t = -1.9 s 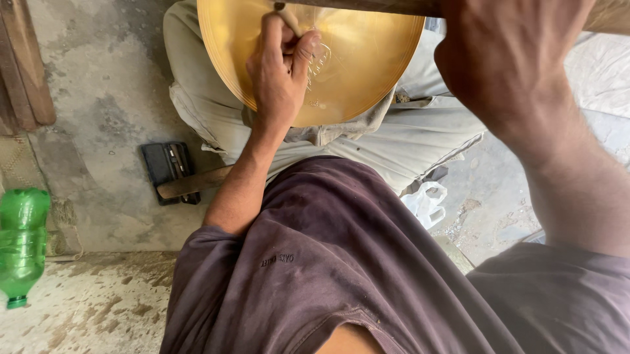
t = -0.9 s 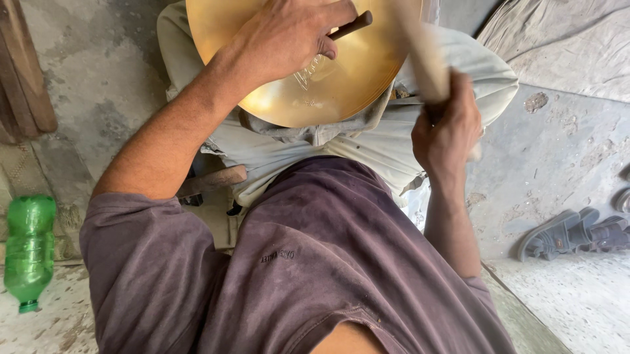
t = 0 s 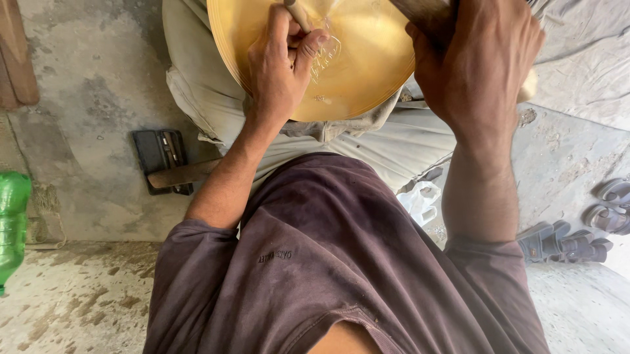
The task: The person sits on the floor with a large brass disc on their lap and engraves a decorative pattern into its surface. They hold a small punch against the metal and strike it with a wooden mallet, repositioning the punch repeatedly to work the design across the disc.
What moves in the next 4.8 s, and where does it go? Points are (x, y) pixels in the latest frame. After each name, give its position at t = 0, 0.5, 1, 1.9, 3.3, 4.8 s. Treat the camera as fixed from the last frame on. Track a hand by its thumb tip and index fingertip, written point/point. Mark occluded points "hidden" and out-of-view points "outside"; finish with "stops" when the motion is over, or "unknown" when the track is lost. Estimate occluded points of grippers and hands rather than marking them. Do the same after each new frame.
wooden mallet stick: (438, 18) (432, 30) (452, 58) (500, 84) (493, 99) (495, 87)
dark metal punch: (298, 15) (330, 11) (366, 32) (133, 145) (141, 144) hidden
left hand: (326, 31)/(303, 27) (345, 36)/(329, 8) (352, 51)/(356, 26) (152, 137)/(133, 135) (140, 133)/(137, 137) (283, 36)/(270, 15)
right hand: (423, 36)/outside (444, 39)/(465, 11) (425, 88)/(457, 81) (450, 96)/(481, 78) (449, 100)/(488, 80) (453, 104)/(469, 98)

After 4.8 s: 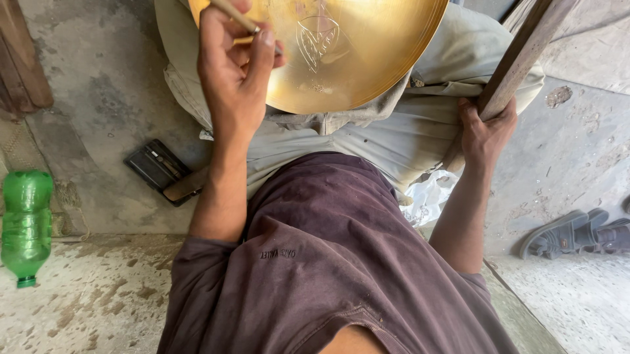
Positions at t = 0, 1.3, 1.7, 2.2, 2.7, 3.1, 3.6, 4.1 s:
wooden mallet stick: (512, 67) hidden hidden hidden hidden outside outside outside
pointed metal punch: (241, 20) (283, 5) (283, 8) (282, 10) (284, 11) stops
left hand: (266, 25)/(250, 3) (299, 9)/outside (299, 9)/(288, 8) (298, 10)/(287, 8) (299, 11)/(289, 8) (300, 12)/(290, 11) (303, 11)/(290, 6) (303, 14)/(288, 3)
right hand: (463, 89)/(483, 81) outside unknown

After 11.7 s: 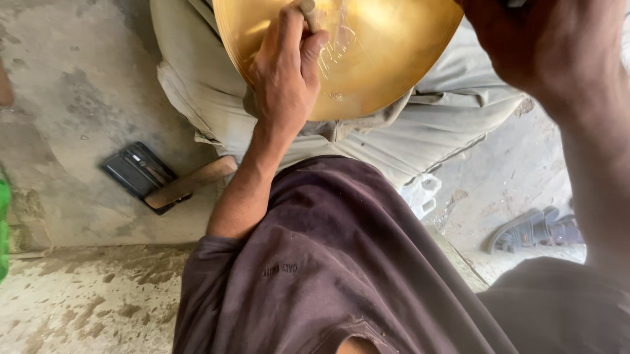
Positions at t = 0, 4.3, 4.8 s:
pointed metal punch: (311, 18) (295, 52) (298, 53)
left hand: (328, 32)/(309, 13) (319, 51)/(305, 50) (321, 51)/(308, 49)

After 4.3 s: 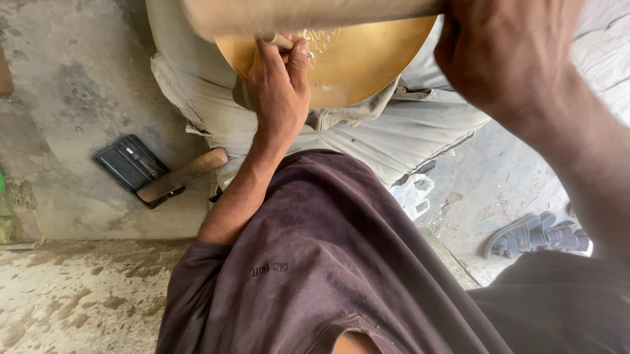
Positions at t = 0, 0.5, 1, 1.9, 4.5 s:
pointed metal punch: (282, 42) (284, 44) (286, 43) (270, 26) (295, 20)
left hand: (304, 42)/(291, 41) (307, 42)/(293, 40) (307, 44)/(295, 43) (292, 34)/(272, 26) (313, 29)/(300, 27)

